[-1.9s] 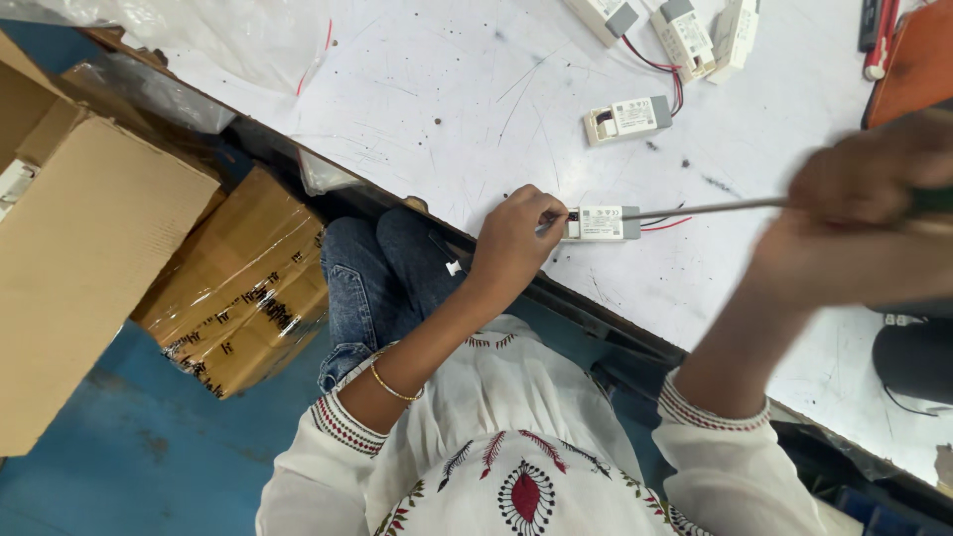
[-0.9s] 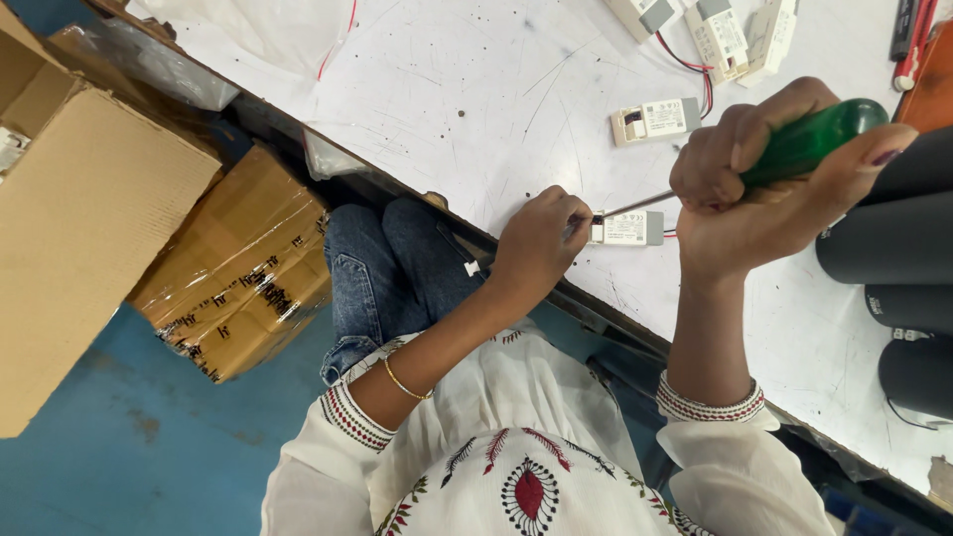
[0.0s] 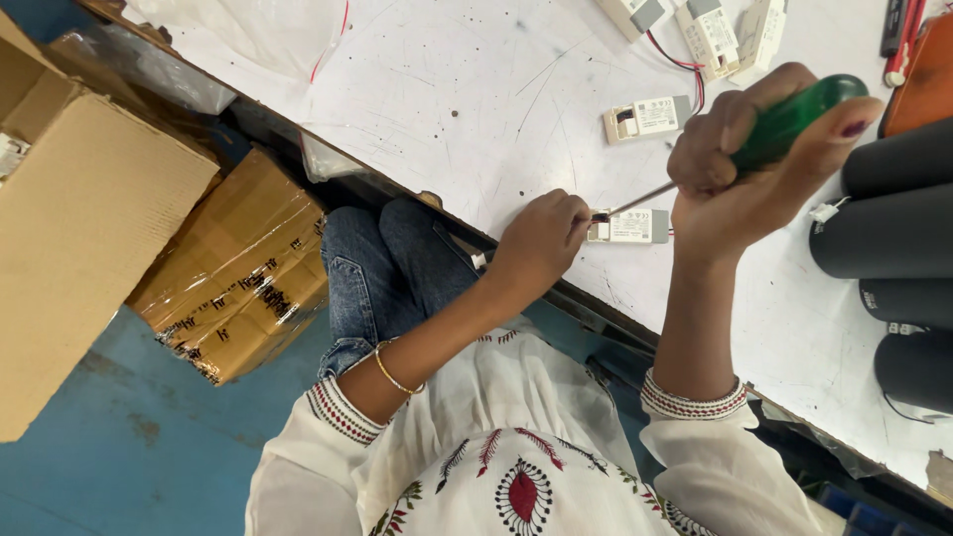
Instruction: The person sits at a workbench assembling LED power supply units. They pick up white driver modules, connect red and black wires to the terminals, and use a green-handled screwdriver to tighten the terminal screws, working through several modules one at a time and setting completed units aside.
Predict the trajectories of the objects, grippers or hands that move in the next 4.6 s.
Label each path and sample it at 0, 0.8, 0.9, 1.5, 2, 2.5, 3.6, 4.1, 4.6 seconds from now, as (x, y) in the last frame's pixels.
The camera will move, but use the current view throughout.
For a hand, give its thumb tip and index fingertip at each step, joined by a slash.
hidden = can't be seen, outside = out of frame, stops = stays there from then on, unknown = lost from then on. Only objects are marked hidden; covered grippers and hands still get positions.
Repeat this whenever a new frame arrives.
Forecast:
green-handled screwdriver: (737, 152) (772, 154) (775, 152) (804, 179) (739, 194) (739, 181) stops
white LED driver module: (630, 226) (630, 228) (631, 227) (633, 224) (608, 233) (591, 223) (572, 9) stops
white LED driver module: (707, 36) (707, 36) (707, 36) (707, 36) (707, 36) (707, 36) (713, 70) (689, 157) (650, 157)
white LED driver module: (761, 36) (761, 36) (761, 36) (761, 36) (761, 36) (761, 36) (756, 77) (720, 173) (651, 228)
short white connector cable: (524, 247) (513, 234) (513, 236) (512, 224) (495, 209) (480, 189) outside stops
left hand: (587, 227)/(585, 220) (589, 221)/(581, 216) (589, 220)/(581, 218) (591, 218)/(584, 215) (555, 224)/(568, 210) (552, 198)/(556, 190) (430, 137)/(435, 133) (434, 98)/(438, 74) (528, 111)/(538, 70)
right hand: (852, 153)/(737, 143) (888, 163)/(761, 152) (891, 161)/(760, 154) outside/(814, 181) (684, 200)/(698, 190) (589, 241)/(593, 196) (678, 41)/(702, 64) (656, 149)/(675, 159) (611, 215)/(634, 231)

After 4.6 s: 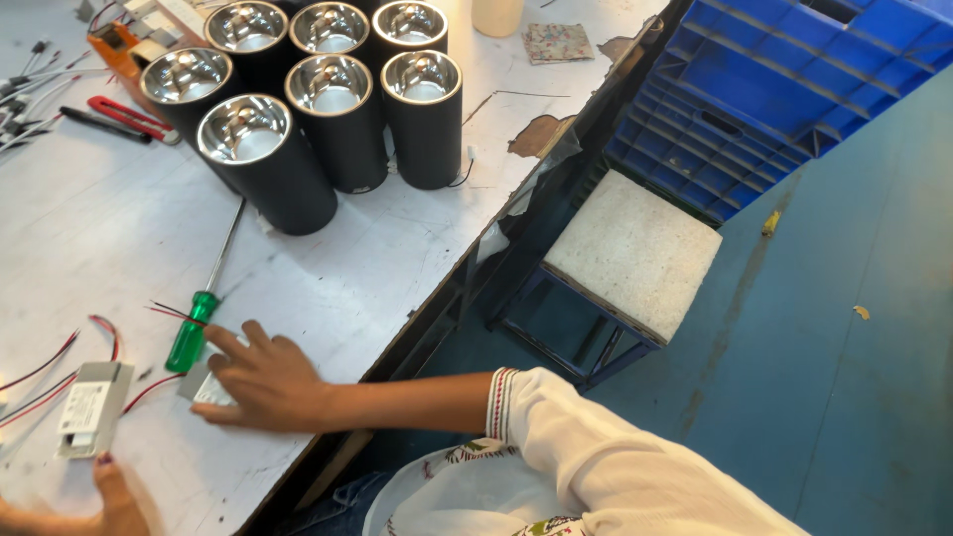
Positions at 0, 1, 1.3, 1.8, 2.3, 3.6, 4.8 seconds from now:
white LED driver module: (92, 409) (75, 442) (70, 449) (57, 466) (117, 448) (92, 440) (102, 412)
white LED driver module: (98, 410) (126, 436) (120, 443) (104, 462) (139, 471) (124, 455) (133, 427)
white LED driver module: (209, 386) (185, 434) (219, 418) (201, 431) (184, 490) (180, 455) (165, 447)
left hand: (97, 461)/(32, 461) (164, 441)/(123, 423) (159, 447)/(112, 428) (141, 466)/(68, 452) (162, 467)/(130, 443) (156, 471)/(102, 458) (223, 437)/(81, 418)
right hand: (201, 413)/(239, 376) (227, 423)/(178, 402) (237, 393)/(222, 386) (211, 406)/(211, 393) (193, 462)/(187, 436) (200, 404)/(198, 391) (196, 410)/(144, 387)

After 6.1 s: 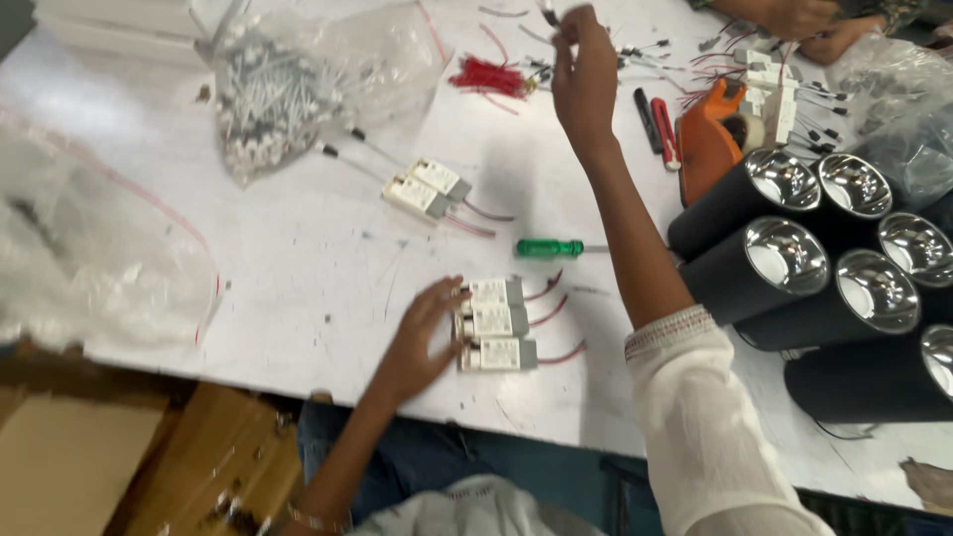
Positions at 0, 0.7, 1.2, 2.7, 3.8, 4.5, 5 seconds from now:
green-handled screwdriver: (575, 249) (575, 249) (575, 249) (575, 249) (584, 183) (625, 353) (618, 353)
white LED driver module: (497, 354) (497, 354) (497, 354) (497, 354) (519, 381) stops
short white connector cable: (554, 21) (491, 462) (498, 425) (466, 433) (445, 411) stops
left hand: (464, 335)/(464, 291) (500, 402)/(515, 384) (501, 418)/(510, 405) (468, 394)/(480, 385) (485, 389)/(481, 384) stops
right hand: (554, 49)/(556, 33) (548, 436)/(538, 411) (521, 407)/(517, 404) (498, 393)/(496, 392) (590, 200)/(595, 187) (744, 352)/(684, 345) (791, 336)/(652, 344)

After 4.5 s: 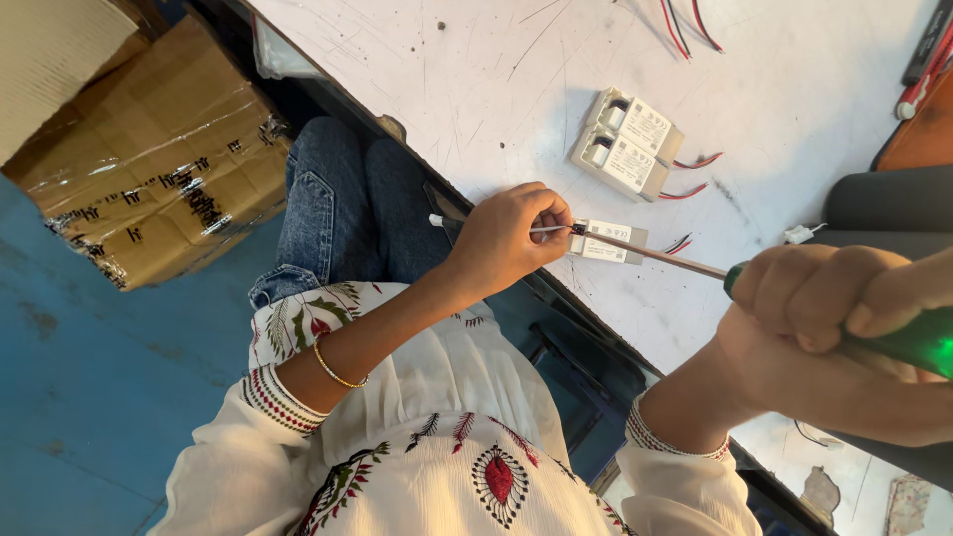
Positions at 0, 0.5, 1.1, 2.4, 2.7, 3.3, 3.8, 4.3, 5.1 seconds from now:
green-handled screwdriver: (774, 289) (757, 282) (767, 275) (773, 271) (762, 247) (748, 265) (729, 268) (723, 271) (758, 268)
short white connector cable: (503, 226) (502, 226) (503, 228) (507, 242) (510, 241) (512, 251) (514, 252) (513, 257) (500, 245)
right hand: outside/(859, 322) outside/(842, 305) outside/(857, 309) outside/(806, 274) outside/(805, 252) (934, 299)/(776, 264) (901, 283)/(751, 266) (911, 294)/(759, 269) outside/(789, 271)

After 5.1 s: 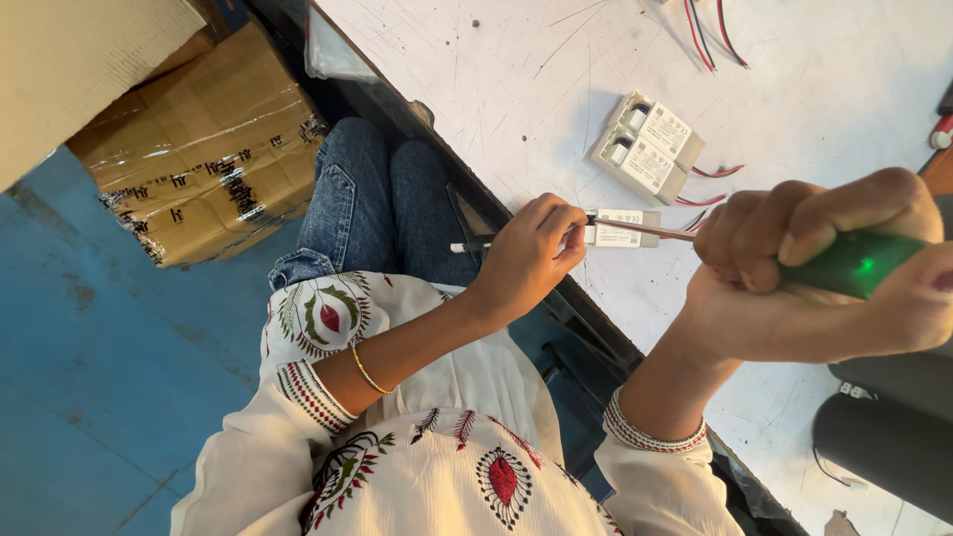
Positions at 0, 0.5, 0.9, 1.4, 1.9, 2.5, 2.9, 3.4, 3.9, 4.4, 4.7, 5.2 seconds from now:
green-handled screwdriver: (767, 249) (768, 257) (775, 264) (763, 252) (803, 259) (683, 201) (697, 58) (900, 30) outside outside outside (780, 167)
white LED driver module: (661, 130) (661, 130) (661, 130) (661, 130) (661, 130) (661, 130) (651, 143) (642, 151) stops
white LED driver module: (642, 165) (642, 165) (642, 165) (642, 165) (642, 165) (635, 170) (631, 173) (620, 181) stops
white LED driver module: (622, 228) (623, 229) (626, 228) (629, 224) (621, 225) (620, 164) outside outside stops
short white connector cable: (514, 238) (523, 247) (531, 248) (524, 230) (516, 223) (519, 151) outside outside stops
short white connector cable: hidden hidden hidden hidden hidden hidden hidden hidden hidden hidden outside (683, 116)
short white connector cable: hidden hidden hidden hidden hidden hidden hidden hidden hidden hidden outside (717, 92)
left hand: (581, 239)/(578, 223) (585, 231)/(574, 219) (585, 232)/(576, 220) (561, 240)/(590, 215) (580, 219)/(578, 214) (560, 154)/(570, 134) (619, 179)/(637, 103) (613, 201)/(638, 135) (625, 196)/(637, 138) (620, 197)/(636, 137) (622, 188)/(637, 132) (661, 76)/(688, 56)
right hand: outside/(801, 258) outside/(802, 268) outside/(807, 275) (935, 314)/(797, 254) (747, 224)/(753, 224) (615, 194)/(649, 160) (612, 17)/outside outside outside outside outside (758, 93)/(739, 93)

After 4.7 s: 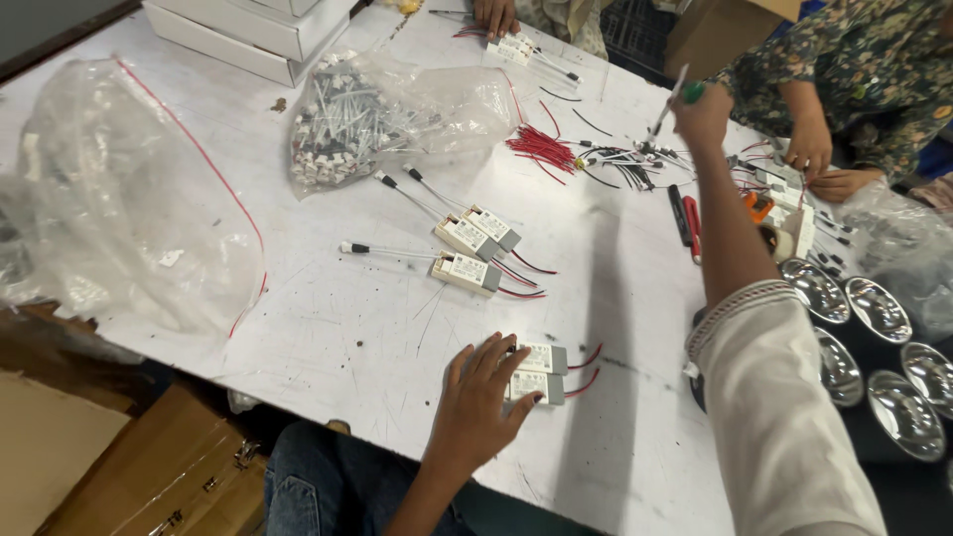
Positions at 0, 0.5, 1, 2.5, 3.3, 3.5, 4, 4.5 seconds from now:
green-handled screwdriver: (706, 119) (619, 345) (687, 424) (601, 420) (587, 454) (624, 455) (683, 455) (644, 445)
white LED driver module: (533, 389) (533, 389) (533, 389) (532, 389) (539, 426) (546, 437) (555, 439) (557, 439)
short white connector cable: (666, 110) (540, 337) (537, 439) (452, 401) (443, 450) (447, 465) (457, 468) (458, 468)
short white connector cable: (666, 110) (546, 330) (623, 404) hidden (600, 449) stops
left hand: (534, 395)/(521, 351) (511, 321)/(522, 300) (540, 406)/(546, 389) (481, 385)/(485, 379) (492, 423)/(492, 424) (506, 446)/(503, 443) (519, 453)/(509, 447) (521, 455)/(511, 450)
right hand: (660, 96)/(671, 93) (574, 309)/(564, 312) (628, 391)/(626, 392) (554, 392)/(557, 379) (546, 451)/(540, 409) (574, 444)/(571, 414) (784, 405)/(756, 431) (714, 398)/(702, 425)

